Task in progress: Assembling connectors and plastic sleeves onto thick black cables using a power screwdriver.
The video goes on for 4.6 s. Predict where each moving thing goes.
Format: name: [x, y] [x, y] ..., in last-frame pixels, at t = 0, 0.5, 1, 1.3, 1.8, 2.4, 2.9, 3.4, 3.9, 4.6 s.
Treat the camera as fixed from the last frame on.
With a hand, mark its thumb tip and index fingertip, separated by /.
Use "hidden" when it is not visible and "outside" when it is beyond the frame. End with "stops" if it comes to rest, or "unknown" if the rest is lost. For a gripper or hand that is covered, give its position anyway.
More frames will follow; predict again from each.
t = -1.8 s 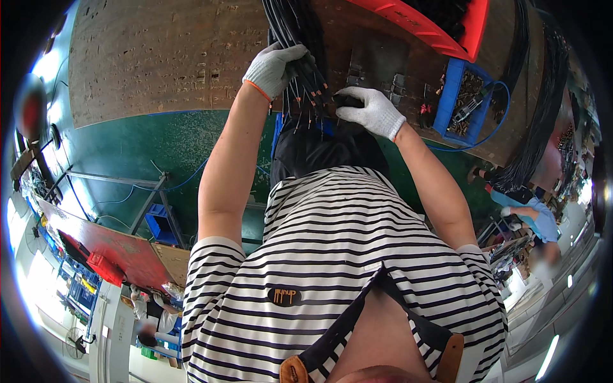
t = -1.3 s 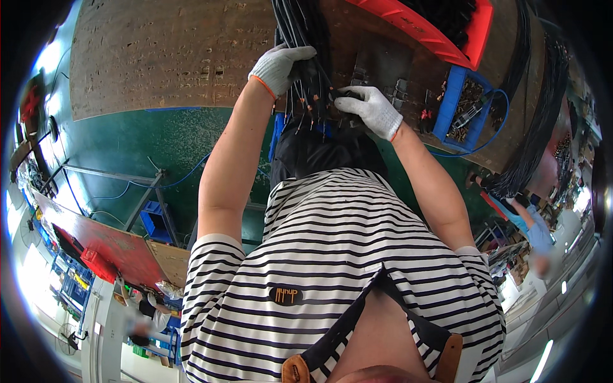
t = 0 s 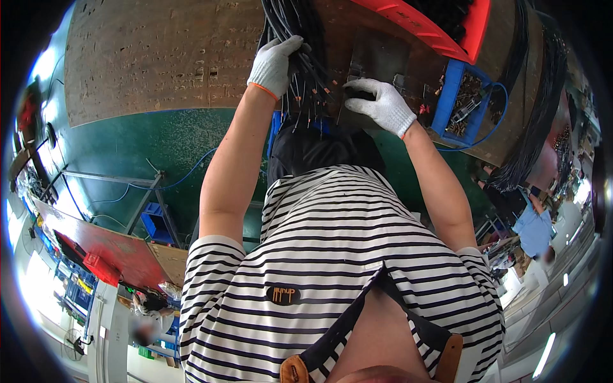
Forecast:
bundle of thick black cables: [295, 40] [294, 40] [293, 38] [285, 45] [293, 42] [298, 43] [291, 36] [282, 11] [289, 20] outside
black plastic sleeves: [357, 95] [348, 88] [307, 61] [300, 29] [351, 77] [357, 91] [320, 68] hidden hidden hidden
left hand: [296, 38]/[301, 40] [300, 37]/[303, 38] [292, 47]/[294, 52] [268, 48]/[277, 52] [284, 36]/[289, 39] [294, 35]/[296, 37] [305, 47]/[304, 53] [246, 50]/[260, 58] [249, 49]/[257, 52] [278, 23]/[283, 26]
right hand: [348, 104]/[346, 87] [338, 98]/[338, 85] [303, 68]/[300, 64] [288, 18]/[287, 11] [345, 87]/[341, 69] [350, 100]/[346, 82] [315, 80]/[311, 74] [261, 34]/[271, 29] outside [361, 35]/[358, 22]

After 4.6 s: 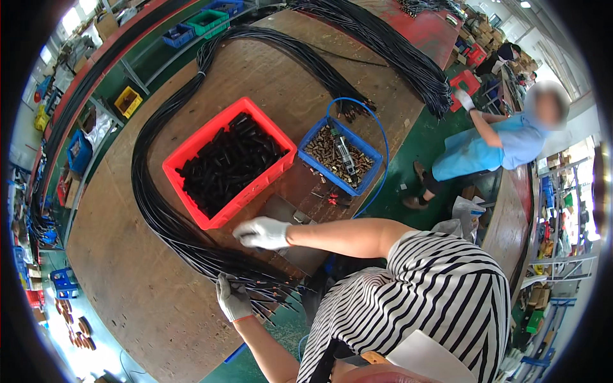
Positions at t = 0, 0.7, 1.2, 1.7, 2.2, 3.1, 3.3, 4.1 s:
bundle of thick black cables: [206, 257] [202, 252] [203, 254] [219, 266] [232, 271] [221, 280] [228, 269] [229, 276]
blue plastic stool: [304, 306] [304, 306] [304, 306] [304, 306] [304, 306] [345, 267] hidden hidden
left hand: [219, 278]/[222, 275] [222, 272]/[224, 272] [226, 269]/[230, 271] [253, 286]/[259, 276] [275, 302]/[274, 303] [252, 280]/[226, 307] [255, 281]/[250, 290] [258, 280]/[231, 305]
right hand: [243, 246]/[237, 238] [278, 281]/[266, 273] [267, 286]/[258, 280] [248, 283]/[241, 275] [214, 257]/[213, 248] [348, 255]/[346, 253] [334, 277]/[329, 275] [308, 247]/[303, 242]

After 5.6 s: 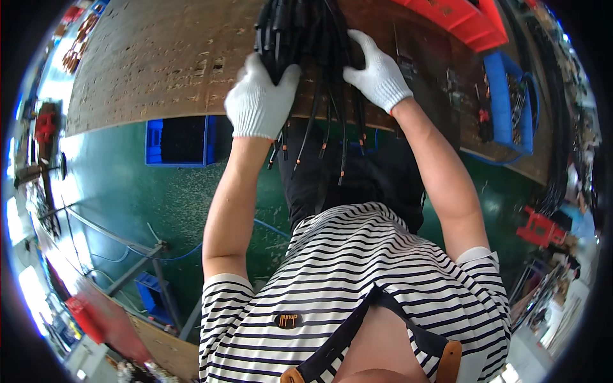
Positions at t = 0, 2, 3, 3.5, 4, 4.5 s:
bundle of thick black cables: [302, 34] [299, 47] [292, 47] [302, 25] [297, 35] [295, 37]
left hand: [294, 72]/[250, 56] [307, 166]/[318, 163] [303, 177]/[311, 180] [287, 165]/[298, 170] [283, 200]/[293, 206] [283, 140]/[295, 148]
right hand: [343, 69]/[351, 34] [327, 87]/[316, 79] [338, 112]/[327, 104] [303, 116]/[298, 107] [308, 117]/[304, 102] [300, 101]/[281, 97]

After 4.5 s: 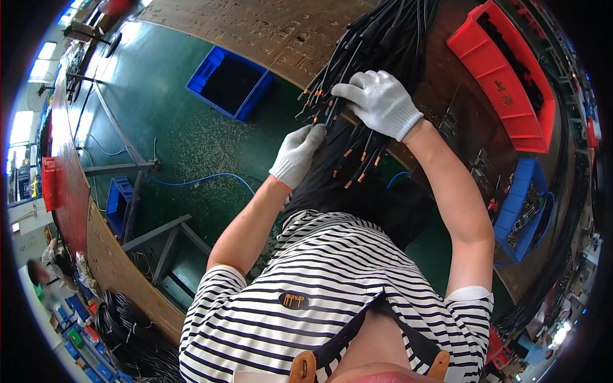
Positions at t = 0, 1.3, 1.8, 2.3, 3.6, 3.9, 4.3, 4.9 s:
bundle of thick black cables: [378, 53] [380, 49] [374, 48] [390, 35] [395, 39] [393, 46] [386, 42] [389, 42]
left hand: [320, 127]/[325, 140] [327, 142]/[330, 158] [197, 106]/[205, 105] [320, 99]/[302, 89] [337, 98]/[312, 104] [332, 114]/[312, 123] [273, 139]/[281, 142] [320, 121]/[324, 137]
right hand: [352, 104]/[340, 91] [351, 109]/[346, 96] [353, 104]/[347, 96] [345, 83]/[331, 73] [331, 89]/[328, 84] [332, 95]/[332, 90] [344, 96]/[333, 83] [350, 105]/[338, 95]

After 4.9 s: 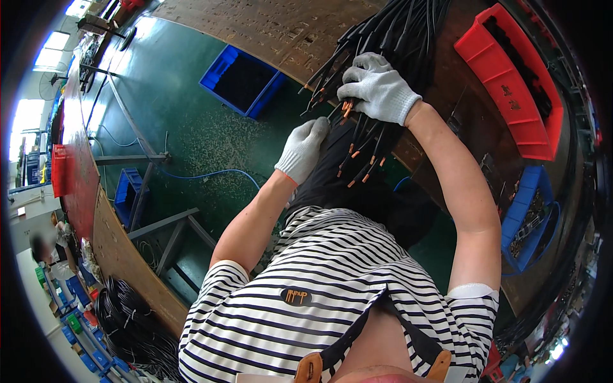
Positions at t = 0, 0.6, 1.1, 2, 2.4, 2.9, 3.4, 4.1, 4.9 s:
bundle of thick black cables: [393, 43] [391, 41] [408, 45] [381, 42] [395, 45] [408, 56] [388, 51] [395, 45] [397, 48]
left hand: [324, 120]/[328, 136] [316, 116]/[324, 130] [230, 107]/[238, 107] [314, 88]/[304, 83] [318, 85]/[303, 90] [282, 109]/[290, 108] [306, 104]/[305, 116] [290, 87]/[303, 95] [247, 113]/[255, 117]
right hand: [354, 105]/[342, 95] [357, 106]/[344, 93] [357, 102]/[337, 90] [313, 88]/[306, 77] [316, 87]/[310, 77] [338, 94]/[321, 80] [329, 97]/[317, 82] [331, 99]/[326, 85] [324, 101]/[321, 90]

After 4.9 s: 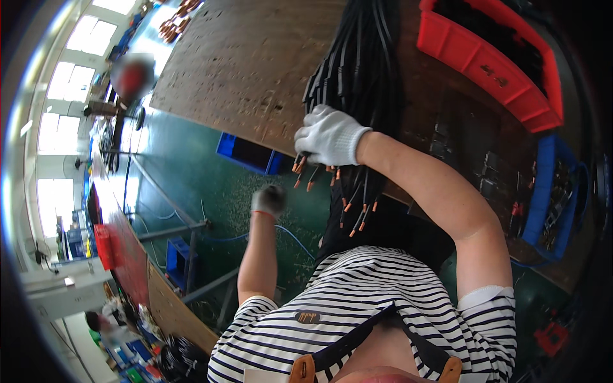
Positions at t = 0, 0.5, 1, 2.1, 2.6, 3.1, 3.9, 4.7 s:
bundle of thick black cables: [356, 81] [402, 104] [379, 102] [470, 131] [465, 113] stops
single thick black cable: hidden hidden hidden hidden hidden [415, 145] [425, 146] [424, 129]
left hand: [260, 178]/[268, 180] [300, 51]/[284, 46] [380, 67]/[343, 36] [357, 152]/[374, 151] [374, 150]/[382, 150] [389, 125]/[401, 122] [420, 150]/[427, 144] [424, 134]/[427, 127]
right hand: [309, 162]/[303, 152] [370, 113]/[374, 95] [351, 186]/[364, 156] [534, 215]/[540, 213] [521, 209]/[531, 206] [428, 181]/[430, 161] [436, 167]/[443, 158] [544, 183]/[543, 171]

